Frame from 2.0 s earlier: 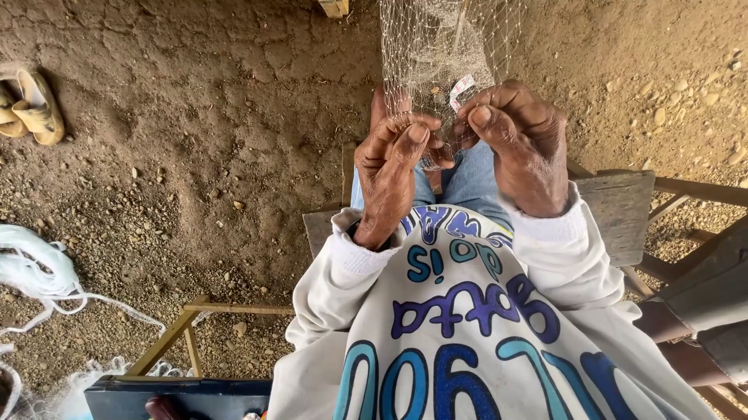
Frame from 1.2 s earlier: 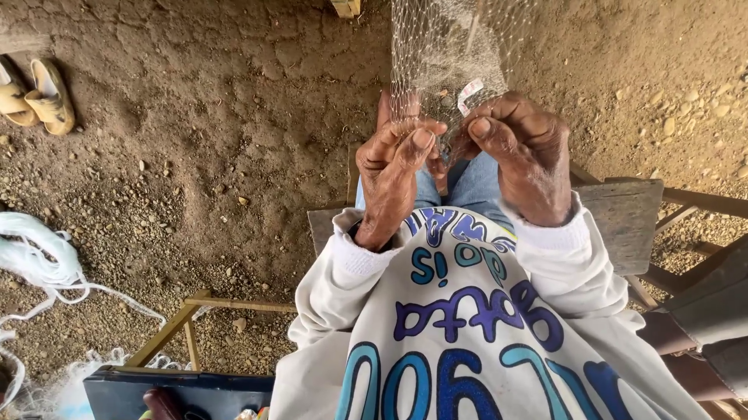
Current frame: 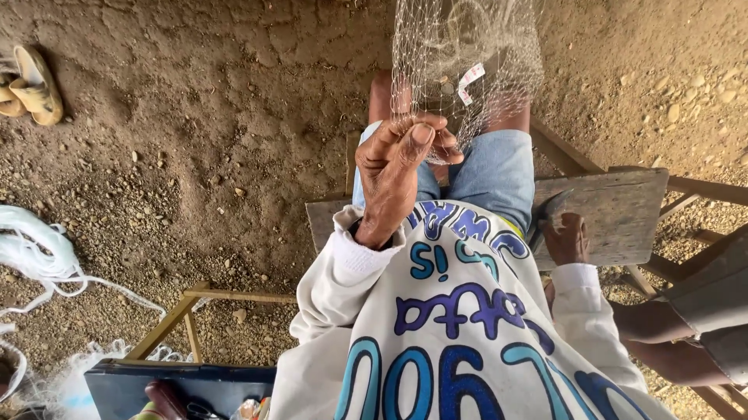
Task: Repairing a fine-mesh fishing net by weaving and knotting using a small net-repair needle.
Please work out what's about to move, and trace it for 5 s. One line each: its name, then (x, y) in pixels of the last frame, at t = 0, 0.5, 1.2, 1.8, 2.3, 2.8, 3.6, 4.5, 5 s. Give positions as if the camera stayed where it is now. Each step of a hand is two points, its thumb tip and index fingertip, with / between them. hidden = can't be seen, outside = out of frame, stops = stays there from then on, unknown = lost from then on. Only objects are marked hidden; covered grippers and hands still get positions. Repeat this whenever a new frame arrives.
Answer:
fine-mesh fishing net: (463, 65) (471, 64) (464, 61) (432, 75) (415, 100) (376, 119) (382, 132) (377, 139) (375, 146)
black-handled knife: (542, 222) (540, 234) (528, 198) (507, 195) (509, 182) (455, 193) (450, 183) (465, 181) (458, 203)
left hand: (424, 130)/(440, 119) (420, 129)/(437, 123) (417, 136)/(430, 122) (392, 149)/(407, 130) (402, 170)/(400, 155) (357, 184)/(372, 181) (363, 203)/(373, 197) (365, 205)/(371, 199) (345, 221)/(356, 218)
right hand: (546, 223)/(566, 218) (540, 223)/(559, 220) (514, 205)/(529, 186) (496, 186)/(501, 192) (509, 164)/(494, 162) (468, 191)/(453, 173) (398, 200)/(411, 189) (466, 198)/(435, 181) (479, 154)/(467, 156)

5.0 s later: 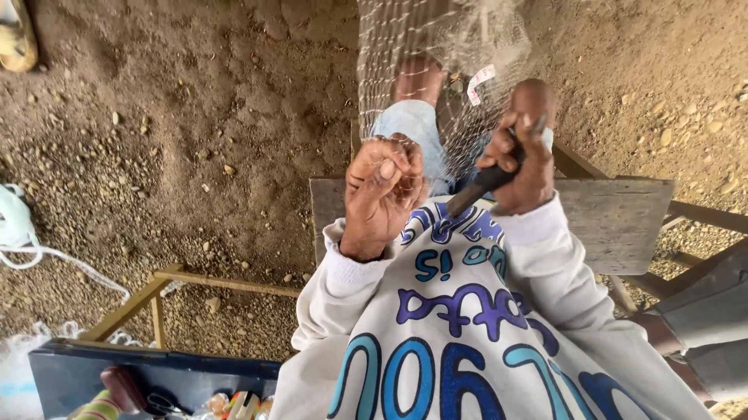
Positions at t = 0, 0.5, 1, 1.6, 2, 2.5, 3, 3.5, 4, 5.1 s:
fine-mesh fishing net: (442, 76) (454, 37) outside outside outside (454, 56) (426, 66) (427, 66) (433, 71) (492, 71)
black-handled knife: (496, 175) (512, 174) (542, 203) (514, 187) (512, 227) (500, 209) (504, 117) (505, 119) (492, 135) (553, 147)
left hand: (390, 166)/(404, 163) (392, 150)/(401, 152) (477, 111)/(482, 113) (408, 110)/(415, 109) (363, 111)/(368, 110) (402, 126)/(409, 120) (391, 143)/(399, 142) (390, 140)/(407, 134) (393, 138)/(410, 130) (394, 123)/(398, 119)
right hand: (527, 121)/(510, 125) (579, 112)/(549, 92) (590, 160)/(586, 167) (532, 130)/(501, 142) (543, 165)/(488, 192) (504, 181)/(479, 203) (435, 134)/(450, 131) (437, 131)/(451, 133) (475, 139)/(473, 132) (547, 121)/(558, 135)

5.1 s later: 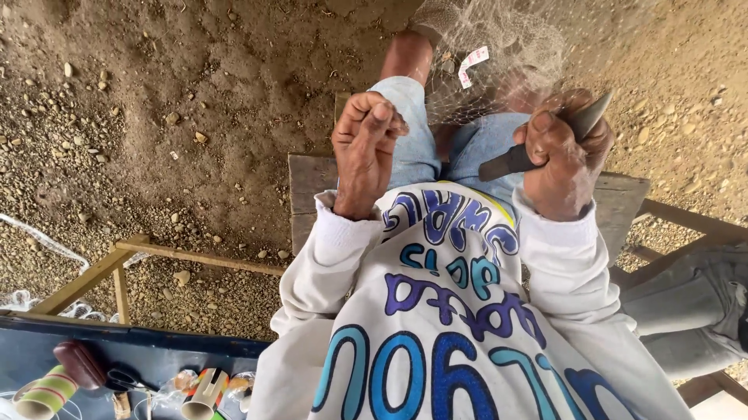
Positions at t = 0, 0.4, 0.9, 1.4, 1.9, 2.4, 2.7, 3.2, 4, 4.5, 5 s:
fine-mesh fishing net: (491, 58) (489, 53) (516, 52) (484, 51) (475, 56) (449, 66) (414, 63) (403, 72) (397, 87) (402, 87) (403, 88)
black-handled knife: (545, 145) (560, 144) (537, 148) (519, 154) (496, 157) (477, 163) (471, 232) (467, 236) (494, 138) (488, 135) (476, 137)
left hand: (382, 107)/(386, 102) (350, 99)/(354, 97) (398, 115)/(449, 83) (428, 109)/(437, 90) (430, 122)/(441, 118) (421, 148)/(428, 143) (397, 156)/(402, 146) (399, 152)/(388, 128) (378, 165)/(377, 163) (383, 166)/(380, 171) (382, 168)/(380, 173)
right hand: (542, 118)/(551, 133) (567, 121)/(585, 93) (493, 139)/(500, 134) (474, 140)/(478, 140) (453, 146)/(459, 147) (442, 152)/(446, 145) (460, 203)/(442, 195) (466, 210)/(448, 217) (396, 162)/(419, 144) (398, 161)/(416, 140) (385, 157)/(408, 151)

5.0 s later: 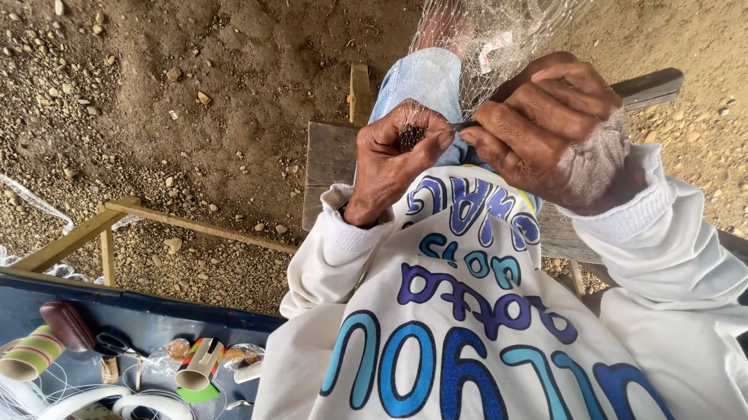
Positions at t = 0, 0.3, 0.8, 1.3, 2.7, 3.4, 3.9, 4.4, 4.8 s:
fine-mesh fishing net: (489, 44) (491, 46) (502, 49) (503, 49) (467, 27) (471, 20) (472, 23) (456, 28) (454, 32)
black-handled knife: (568, 105) (552, 107) (528, 132) (508, 153) (528, 139) (578, 113) (578, 109) (552, 104) (546, 99)
left hand: (449, 134)/(444, 140) (453, 140)/(447, 145) (463, 149)/(460, 139) (463, 148)/(462, 142) (432, 126)/(434, 120) (427, 108)/(428, 112) (443, 116)/(440, 103) (425, 119)/(425, 113) (424, 121)/(422, 120)
right hand: (458, 120)/(481, 117) (460, 130)/(481, 126) (468, 137)/(479, 141) (466, 127)/(475, 138) (550, 134)/(512, 140) (502, 130)/(511, 114) (499, 121)/(501, 117) (467, 123)/(479, 118) (458, 107)/(466, 112)

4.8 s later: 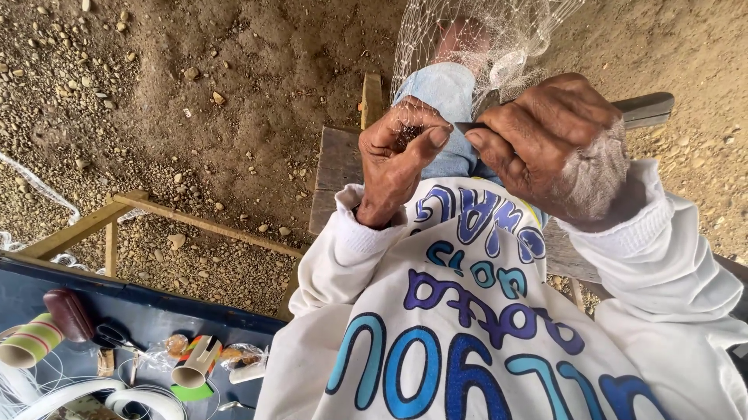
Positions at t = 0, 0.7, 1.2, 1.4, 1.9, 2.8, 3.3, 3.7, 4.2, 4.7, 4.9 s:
fine-mesh fishing net: (479, 49) (488, 53) (503, 55) (506, 57) (506, 58) (508, 40) (541, 38) (551, 49) (548, 57) (531, 53) (518, 59)
black-handled knife: (563, 117) (560, 118) (540, 126) (529, 138) (504, 163) (543, 168) (559, 231) (532, 234) (584, 174) (589, 158) (586, 151)
left hand: (444, 131)/(442, 130) (453, 139)/(448, 141) (461, 148)/(458, 150) (462, 149)/(458, 152) (475, 154)/(475, 153) (460, 127)/(464, 126) (484, 127)/(493, 111) (516, 144)/(516, 128) (496, 134)/(502, 125) (481, 135)/(485, 129) (472, 139)/(476, 134)
right hand: (478, 119)/(485, 125) (473, 124)/(484, 133) (469, 139)/(487, 148) (473, 141)/(473, 151) (470, 139)/(471, 151) (554, 163)/(536, 145) (576, 205)/(560, 194) (530, 220)/(530, 199) (600, 163)/(578, 144) (530, 155)/(533, 157) (510, 148)/(523, 155)

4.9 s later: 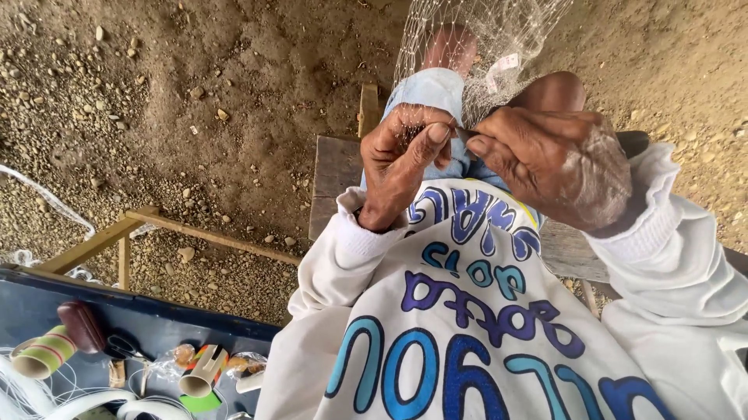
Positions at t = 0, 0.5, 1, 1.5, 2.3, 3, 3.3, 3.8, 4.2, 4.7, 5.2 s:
black-handled knife: (552, 138) (546, 129) (541, 124) (539, 120) (517, 125) (490, 159) (490, 160) (493, 162) (494, 166) (549, 132) (544, 125)
left hand: (440, 132)/(446, 127) (435, 131)/(438, 133) (434, 135)/(437, 135) (432, 136)/(436, 133) (438, 141)/(441, 139) (441, 142)/(448, 150) (439, 142)/(449, 149) (440, 142)/(450, 147) (437, 139)/(440, 143) (423, 125)/(432, 125) (432, 132)/(439, 129)
right hand: (479, 139)/(493, 146) (467, 128)/(489, 138) (463, 121)/(487, 138) (460, 120)/(477, 129) (449, 132)/(457, 136) (470, 135)/(451, 115) (469, 135)/(453, 118) (469, 135)/(454, 121) (471, 140)/(461, 158) (473, 137)/(490, 147) (464, 125)/(491, 139)

